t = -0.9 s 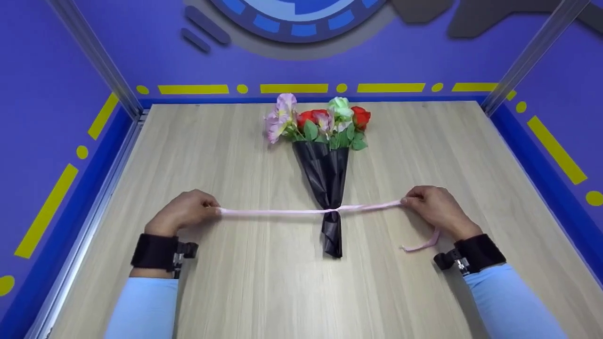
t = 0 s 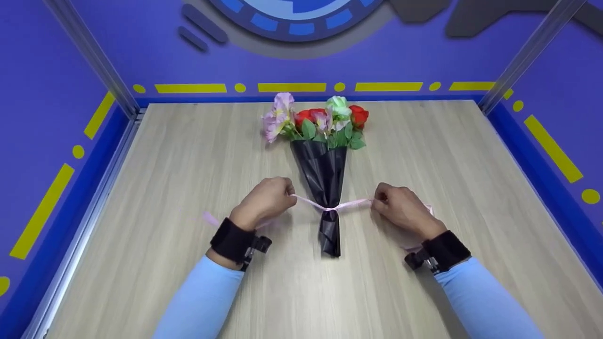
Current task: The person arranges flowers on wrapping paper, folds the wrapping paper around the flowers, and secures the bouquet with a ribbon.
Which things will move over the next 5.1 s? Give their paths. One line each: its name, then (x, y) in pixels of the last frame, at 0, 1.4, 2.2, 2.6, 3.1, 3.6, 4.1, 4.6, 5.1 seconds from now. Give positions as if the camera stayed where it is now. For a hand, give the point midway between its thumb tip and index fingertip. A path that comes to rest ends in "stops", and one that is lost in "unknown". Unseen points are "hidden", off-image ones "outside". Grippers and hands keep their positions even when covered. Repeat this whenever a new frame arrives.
left hand: (297, 205) (327, 200) (324, 204) (321, 206) (318, 201) (319, 193) (302, 209) (296, 193) (313, 200)
right hand: (378, 205) (392, 158) (293, 154) (286, 160) (304, 158) (320, 198) (325, 205) (327, 205) (332, 187)

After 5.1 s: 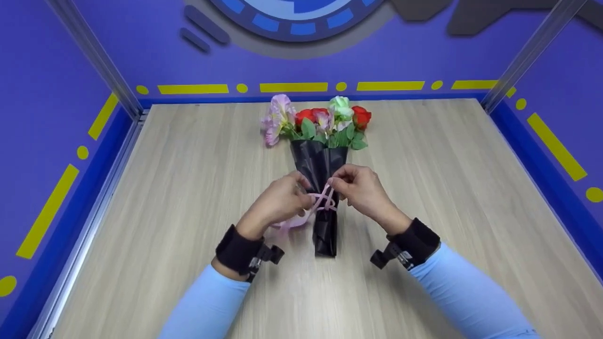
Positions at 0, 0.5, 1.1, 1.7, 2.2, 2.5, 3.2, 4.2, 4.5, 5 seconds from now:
left hand: (315, 200) (333, 198) (339, 199) (331, 200) (337, 195) (337, 200) (331, 195) (325, 201) (322, 203) (321, 208)
right hand: (334, 186) (334, 186) (339, 201) (357, 206) (345, 213) (335, 204) (337, 204) (346, 195) (353, 197) (368, 199)

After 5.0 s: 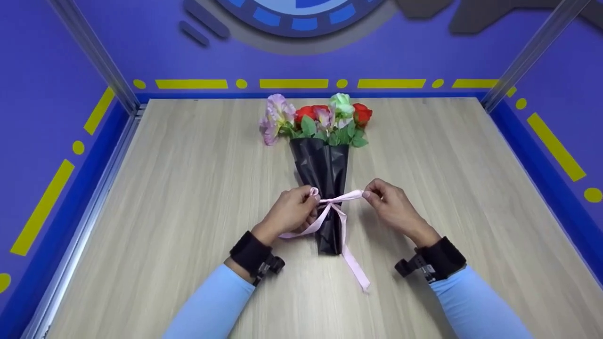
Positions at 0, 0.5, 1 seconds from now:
right hand: (369, 198) (382, 203) (381, 207)

